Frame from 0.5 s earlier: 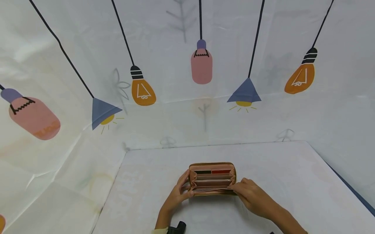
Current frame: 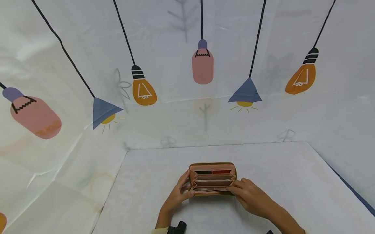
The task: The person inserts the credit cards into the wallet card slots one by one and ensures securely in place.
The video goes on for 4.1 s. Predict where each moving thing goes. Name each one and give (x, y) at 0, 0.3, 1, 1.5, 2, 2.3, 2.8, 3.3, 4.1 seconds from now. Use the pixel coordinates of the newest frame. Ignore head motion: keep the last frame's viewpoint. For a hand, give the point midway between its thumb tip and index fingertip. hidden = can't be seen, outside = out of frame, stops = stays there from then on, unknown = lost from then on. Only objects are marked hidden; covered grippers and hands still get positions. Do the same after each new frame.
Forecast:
right hand: (232, 195) (230, 196) (228, 196) (225, 193) (223, 193) (221, 190) (220, 194) (224, 193) (233, 183)

